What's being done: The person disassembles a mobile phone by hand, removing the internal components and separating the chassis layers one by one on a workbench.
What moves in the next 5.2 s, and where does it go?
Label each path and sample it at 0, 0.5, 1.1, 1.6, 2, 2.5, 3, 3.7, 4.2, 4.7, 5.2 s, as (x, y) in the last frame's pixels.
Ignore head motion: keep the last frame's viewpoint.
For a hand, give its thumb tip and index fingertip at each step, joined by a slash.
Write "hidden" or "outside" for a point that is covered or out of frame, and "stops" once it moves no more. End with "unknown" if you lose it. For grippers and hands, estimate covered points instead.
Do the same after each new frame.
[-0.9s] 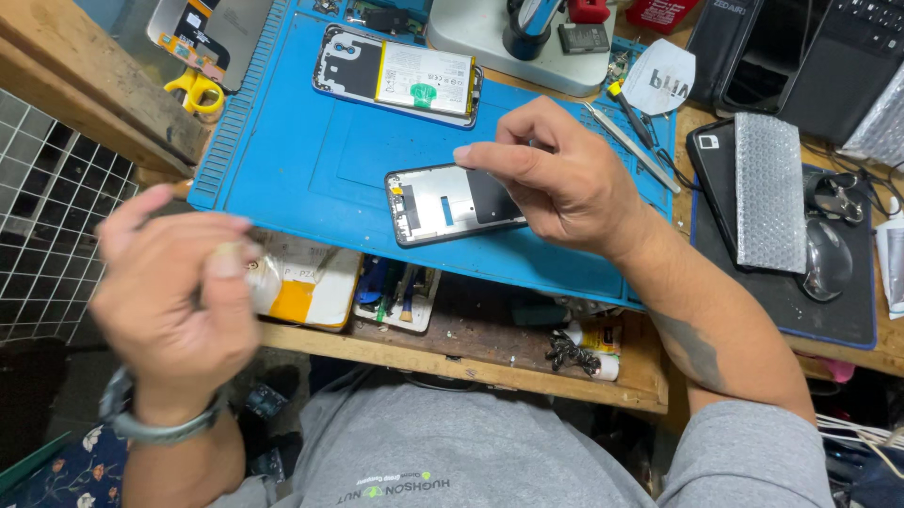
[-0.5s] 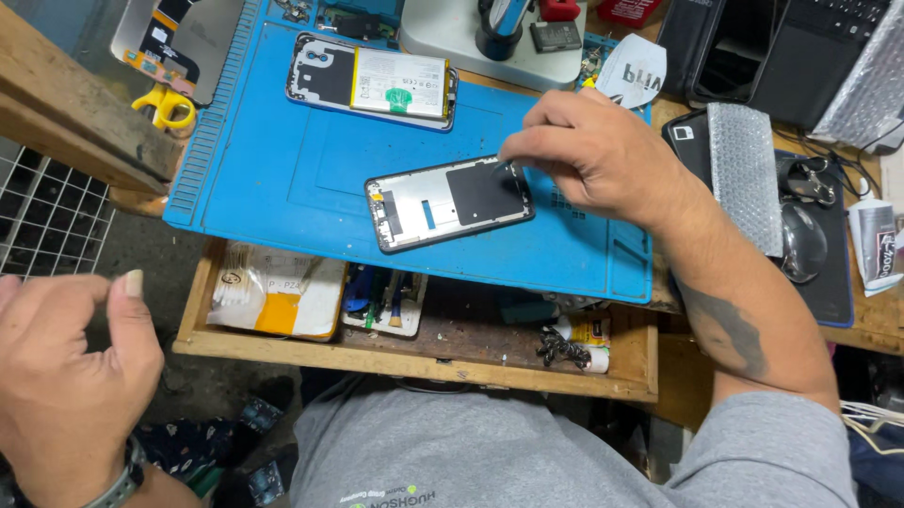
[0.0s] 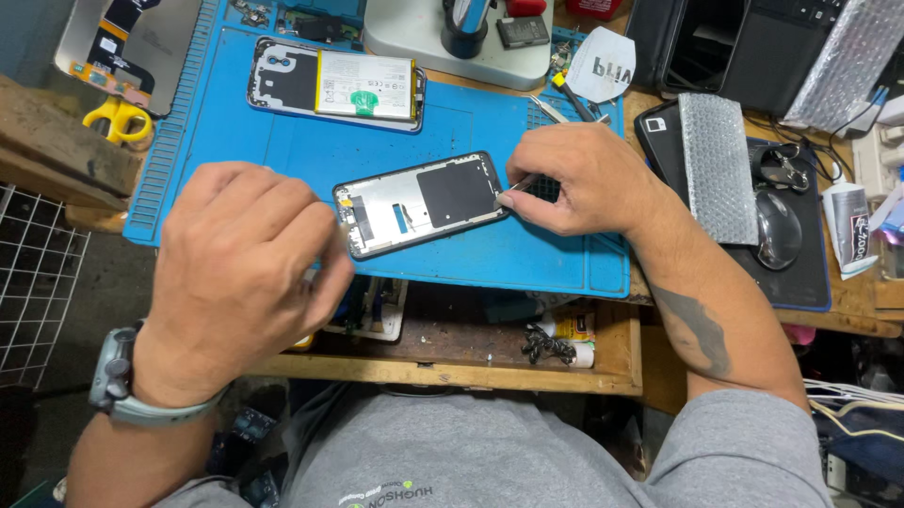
black and silver phone chassis: (421, 203) (423, 200) (422, 195) (425, 189) (431, 191) (444, 195) (406, 198) (374, 207) stops
thin metal blade tool: (521, 183) (516, 186) (525, 180) (542, 173) (561, 159) (540, 190) (529, 184) hidden hidden hidden hidden
left hand: (342, 237)/(312, 245) (420, 248)/(393, 197) (417, 242)/(388, 201) (481, 235)/(486, 205) (510, 213)/(514, 204) (472, 173)/(463, 171) (347, 216)/(336, 202) outside outside outside (341, 270)/(295, 218)
right hand: (506, 197)/(519, 186) (501, 202)/(522, 189) (497, 203)/(523, 187) (524, 205)/(528, 163) (541, 202)/(544, 165) (520, 218)/(513, 200) (504, 215)/(492, 186) (511, 158)/(502, 143) (391, 215)/(404, 197) (385, 220)/(401, 200) (383, 224)/(400, 206)

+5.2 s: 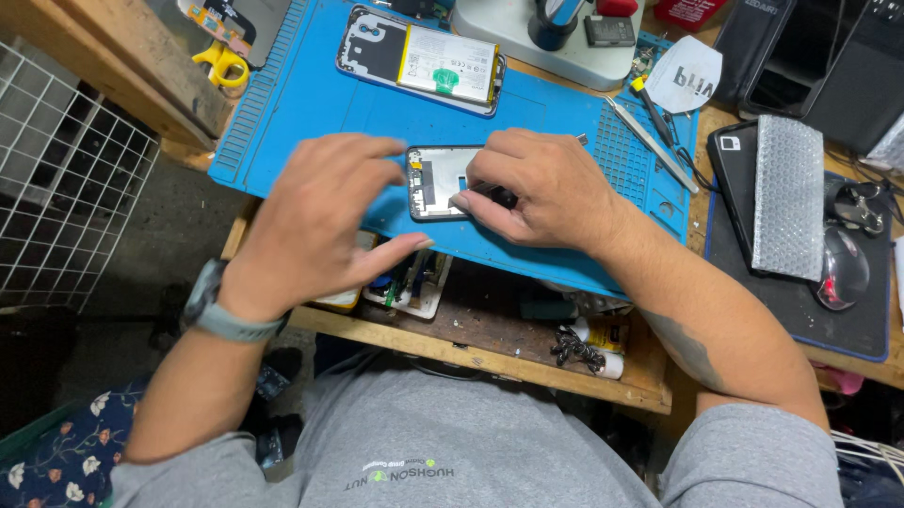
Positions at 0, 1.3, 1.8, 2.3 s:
left hand: (416, 239)/(386, 181) (436, 210)/(450, 204) (439, 205)/(437, 197) (396, 173)/(410, 176)
right hand: (462, 202)/(482, 187) (511, 151)/(525, 147) (499, 214)/(503, 177) (501, 216)/(505, 177)

